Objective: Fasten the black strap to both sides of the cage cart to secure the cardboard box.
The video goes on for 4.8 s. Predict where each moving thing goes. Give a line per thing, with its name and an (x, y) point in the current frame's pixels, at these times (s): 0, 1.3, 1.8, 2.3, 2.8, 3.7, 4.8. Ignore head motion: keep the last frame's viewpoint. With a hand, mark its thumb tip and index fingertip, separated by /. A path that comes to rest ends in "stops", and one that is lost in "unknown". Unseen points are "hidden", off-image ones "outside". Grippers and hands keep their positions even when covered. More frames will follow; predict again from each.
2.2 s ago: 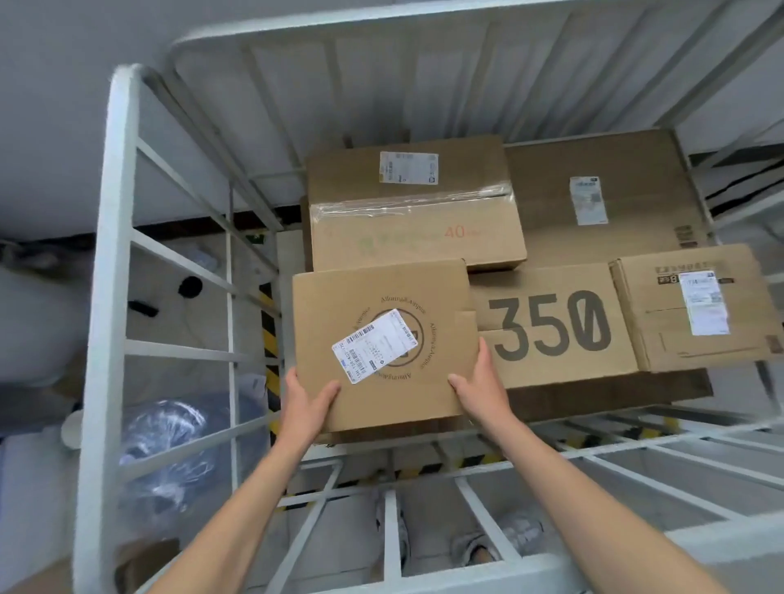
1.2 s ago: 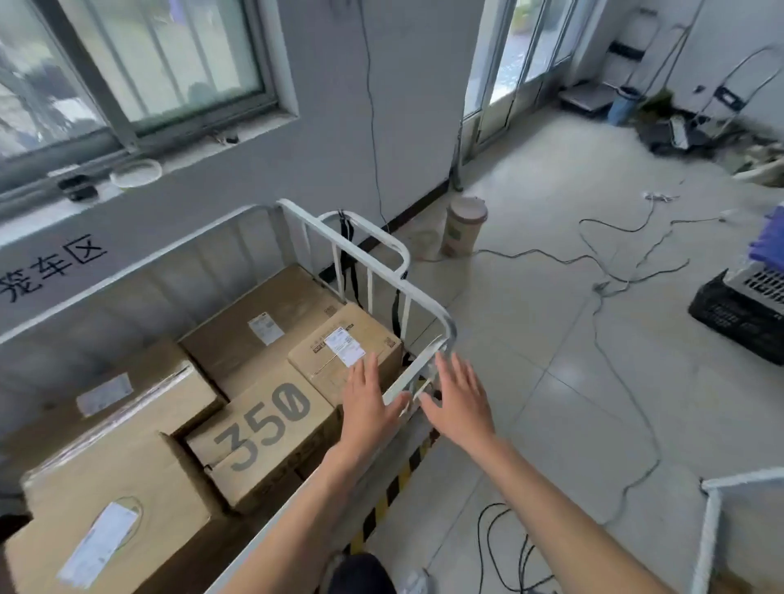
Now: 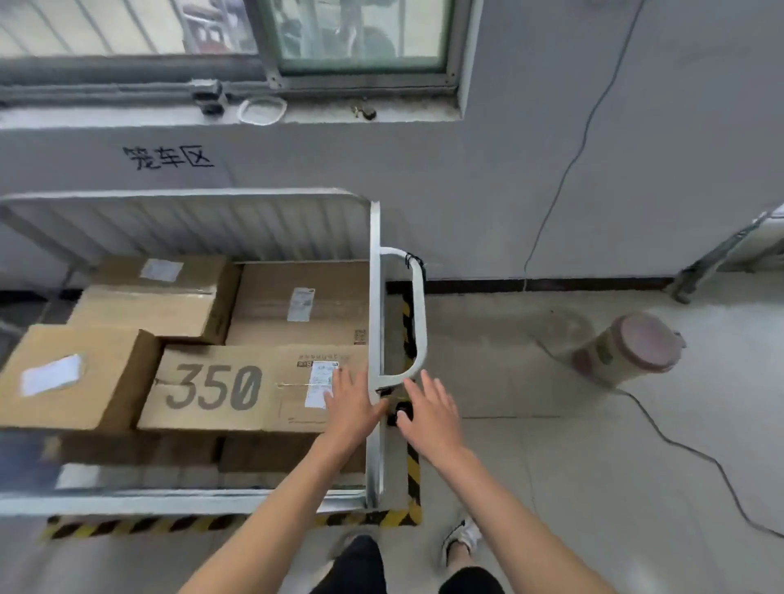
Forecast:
black strap with hooks: (394, 407) (425, 418) (420, 471) outside outside outside (178, 348)
left hand: (387, 395)/(362, 358) (400, 385)/(396, 367) (422, 441)/(422, 446) outside outside outside (26, 325)/(46, 333)
right hand: (400, 408)/(406, 372) (391, 373)/(388, 375) (399, 419)/(391, 429) outside outside outside (305, 409)/(323, 408)

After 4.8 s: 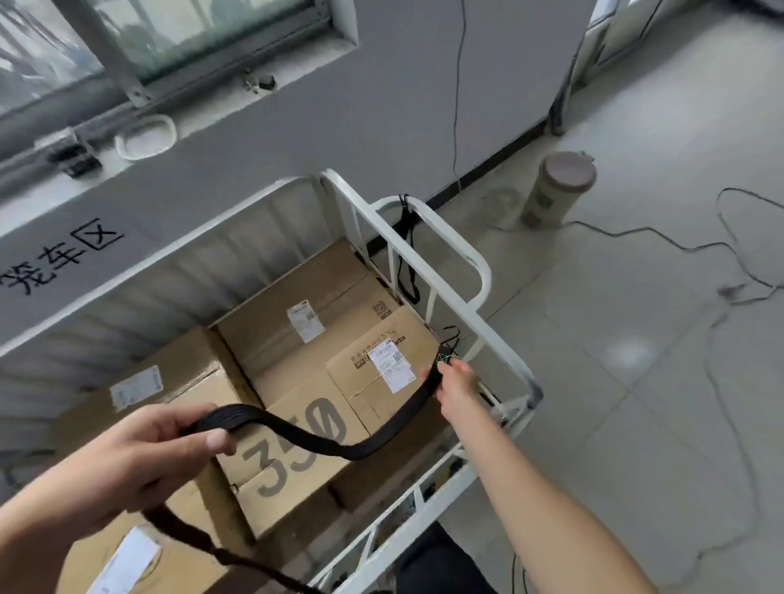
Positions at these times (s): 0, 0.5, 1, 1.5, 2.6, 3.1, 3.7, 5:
black strap with hooks: (263, 420) (301, 377) (227, 424) outside outside outside outside outside
left hand: (225, 449)/(222, 456) (297, 359)/(291, 382) (198, 446)/(196, 463) outside unknown
right hand: (441, 369)/(448, 360) (422, 327)/(423, 323) (352, 370)/(346, 369) outside outside outside unknown

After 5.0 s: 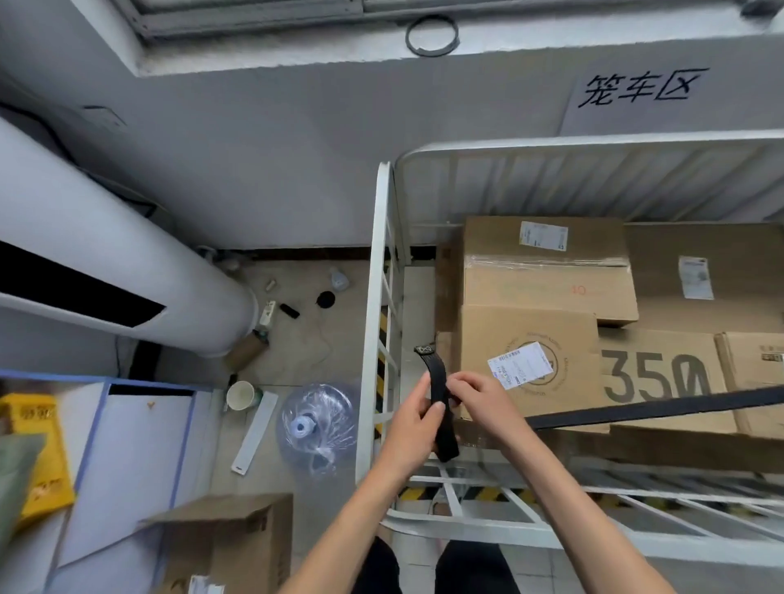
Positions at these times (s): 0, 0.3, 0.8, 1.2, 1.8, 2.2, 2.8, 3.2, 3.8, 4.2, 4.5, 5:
black strap with hooks: (600, 414) (562, 395) (531, 399) (486, 385) (474, 366) (488, 373) (480, 356) (480, 350) (475, 348) (526, 354) (582, 385) (638, 447)
left hand: (442, 401)/(448, 365) (432, 411)/(436, 380) (215, 491)/(235, 493) (272, 403)/(278, 405) (372, 364)/(383, 370) (357, 356)/(363, 349) (369, 319)/(372, 318) (374, 326)/(377, 325) (359, 333)/(362, 326) (347, 333)/(352, 323) (432, 355)/(437, 346) (459, 453)/(445, 468)
right hand: (447, 382)/(437, 394) (425, 378)/(440, 393) (422, 401)/(436, 409) (404, 387)/(408, 393) (388, 378)/(389, 381) (382, 376)/(379, 381) (393, 331)/(396, 332) (387, 325)/(387, 329) (392, 332)/(391, 338) (443, 333)/(441, 342) (452, 367)/(453, 376) (481, 434)/(472, 412)

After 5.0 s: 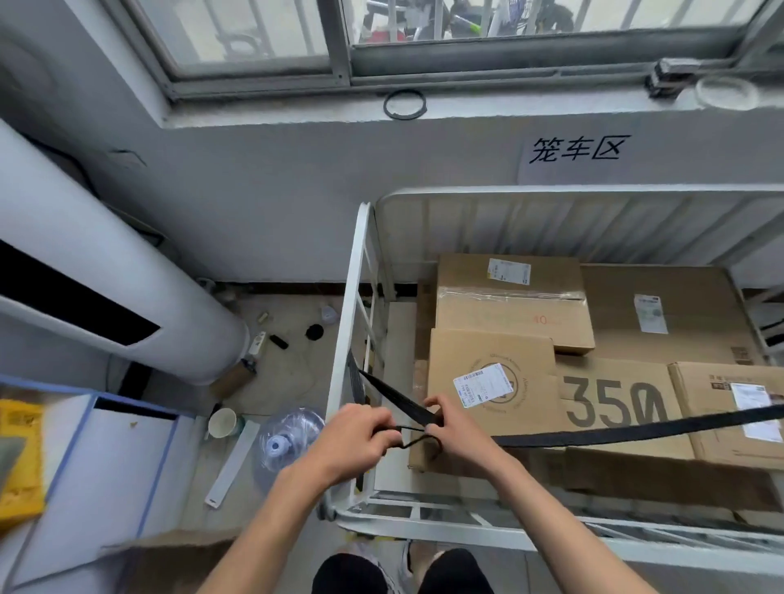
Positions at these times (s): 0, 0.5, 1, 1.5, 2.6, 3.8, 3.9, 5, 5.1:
black strap with hooks: (564, 438) (516, 417) (555, 394) (583, 382) (529, 377) (532, 384) stops
left hand: (399, 433)/(386, 445) (488, 576)/(477, 572) outside (714, 585)/(691, 564) (722, 490)/(716, 494) (771, 498)/(750, 496) outside outside outside
right hand: (428, 428)/(422, 410) (451, 445)/(438, 420) (509, 539)/(486, 513) (739, 588)/outside (736, 494)/(723, 496) outside outside outside outside

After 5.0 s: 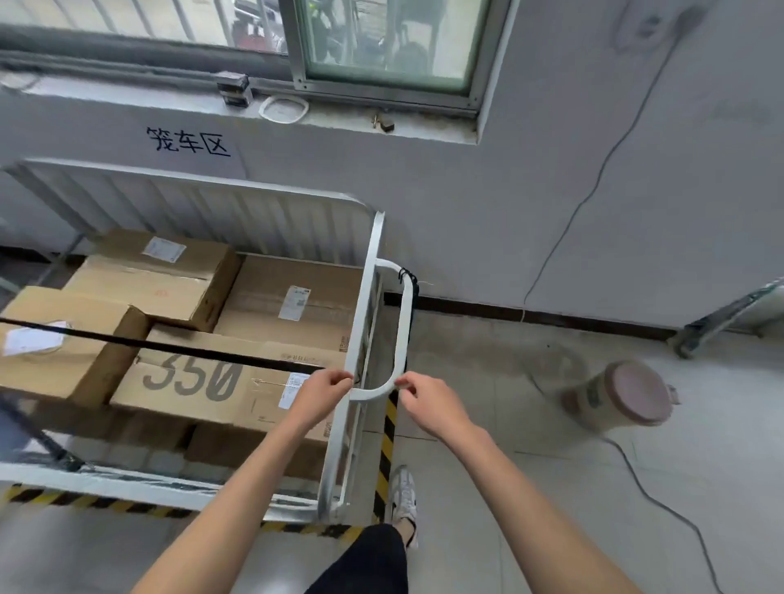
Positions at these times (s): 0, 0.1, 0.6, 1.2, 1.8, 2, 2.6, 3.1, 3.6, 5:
black strap with hooks: (410, 288) (410, 288) (410, 288) (402, 301) (381, 253) (347, 256) (359, 331) (364, 314) (358, 305) (408, 212)
left hand: (350, 383)/(354, 381) (349, 369)/(353, 366) (340, 343)/(345, 342) (357, 322)/(357, 320) (289, 309)/(289, 309) (273, 303)/(273, 303) (323, 360)/(315, 364) (332, 360)/(328, 362) (325, 338)/(317, 349) (187, 71)/(177, 79)
right hand: (403, 387)/(392, 381) (412, 370)/(402, 365) (422, 313)/(412, 311) (413, 274)/(402, 267) (362, 205)/(369, 203) (289, 205)/(293, 207) (301, 306)/(306, 306) (299, 294)/(305, 295) (299, 272)/(304, 275) (210, 48)/(208, 47)

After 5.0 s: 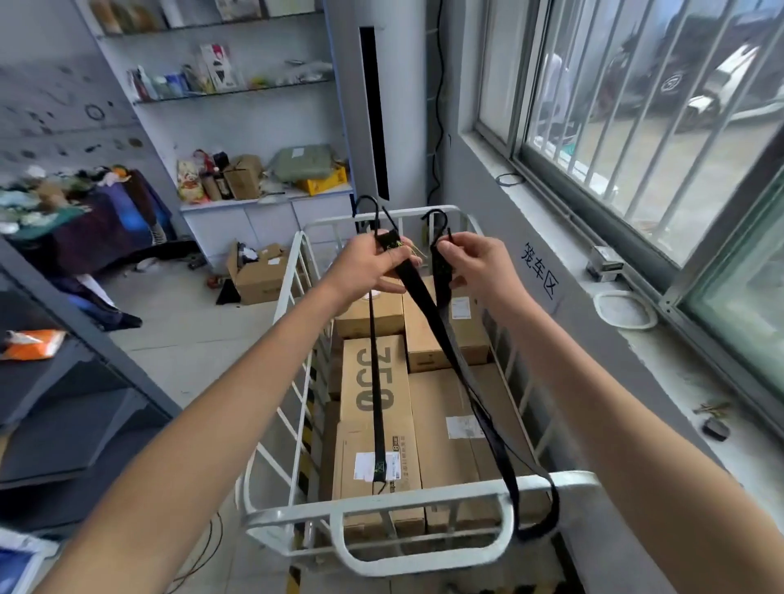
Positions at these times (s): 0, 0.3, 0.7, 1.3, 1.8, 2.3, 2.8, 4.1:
black strap with hooks: (521, 502) (499, 414) (376, 269) (216, 290) (168, 250) (208, 161) (276, 142) (388, 248)
left hand: (405, 249)/(407, 248) (360, 48)/(361, 59) (295, 43)/(311, 64) (79, 39)/(78, 50) (154, 54)/(151, 52) (218, 21)/(217, 20) outside (412, 225)/(415, 228)
right hand: (438, 245)/(432, 245) (479, 106)/(470, 121) (422, 113)/(411, 125) (262, 98)/(255, 107) (267, 71)/(261, 77) (268, 23)/(264, 30) outside (416, 223)/(420, 218)

